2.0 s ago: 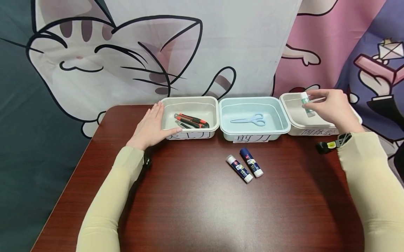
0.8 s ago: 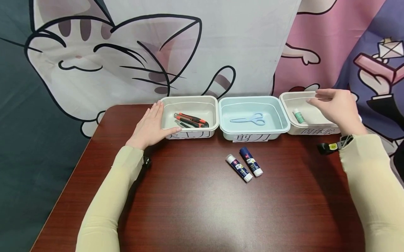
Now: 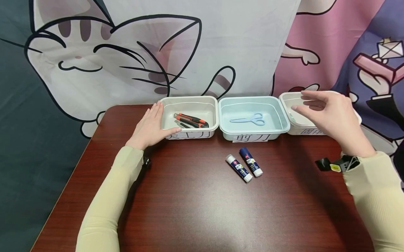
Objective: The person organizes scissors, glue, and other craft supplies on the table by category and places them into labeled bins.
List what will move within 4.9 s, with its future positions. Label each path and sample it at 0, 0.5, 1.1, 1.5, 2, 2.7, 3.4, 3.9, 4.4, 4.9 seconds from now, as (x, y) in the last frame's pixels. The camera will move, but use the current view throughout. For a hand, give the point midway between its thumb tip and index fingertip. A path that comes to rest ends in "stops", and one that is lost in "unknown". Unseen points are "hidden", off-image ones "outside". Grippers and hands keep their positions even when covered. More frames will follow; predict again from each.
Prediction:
blue glue stick with blue cap: (251, 162) (251, 162) (251, 162) (251, 162) (251, 162) (249, 162) (274, 139) (310, 105) (321, 98) (303, 115)
right hand: (298, 100) (282, 112) (264, 132) (260, 140) (251, 153) (247, 159) (273, 136) (311, 104) (322, 93) (321, 98)

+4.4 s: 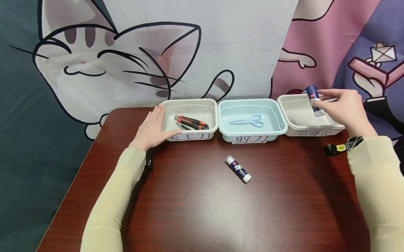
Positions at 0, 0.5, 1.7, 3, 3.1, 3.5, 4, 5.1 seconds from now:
blue glue stick with blue cap: (315, 101) (297, 117) stops
blue glue stick with white cap: (238, 169) (238, 169) (238, 169) (238, 169) (239, 169) (238, 168) (238, 167) (261, 142)
right hand: (317, 96) (317, 100) (286, 110) (236, 162) (235, 165) (234, 166) (234, 165) (258, 138)

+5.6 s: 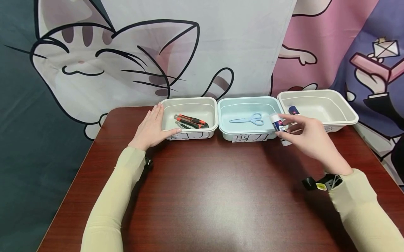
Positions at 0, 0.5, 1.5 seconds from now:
blue glue stick with white cap: (281, 130) (300, 122) (312, 110)
right hand: (278, 126) (298, 118) (320, 95)

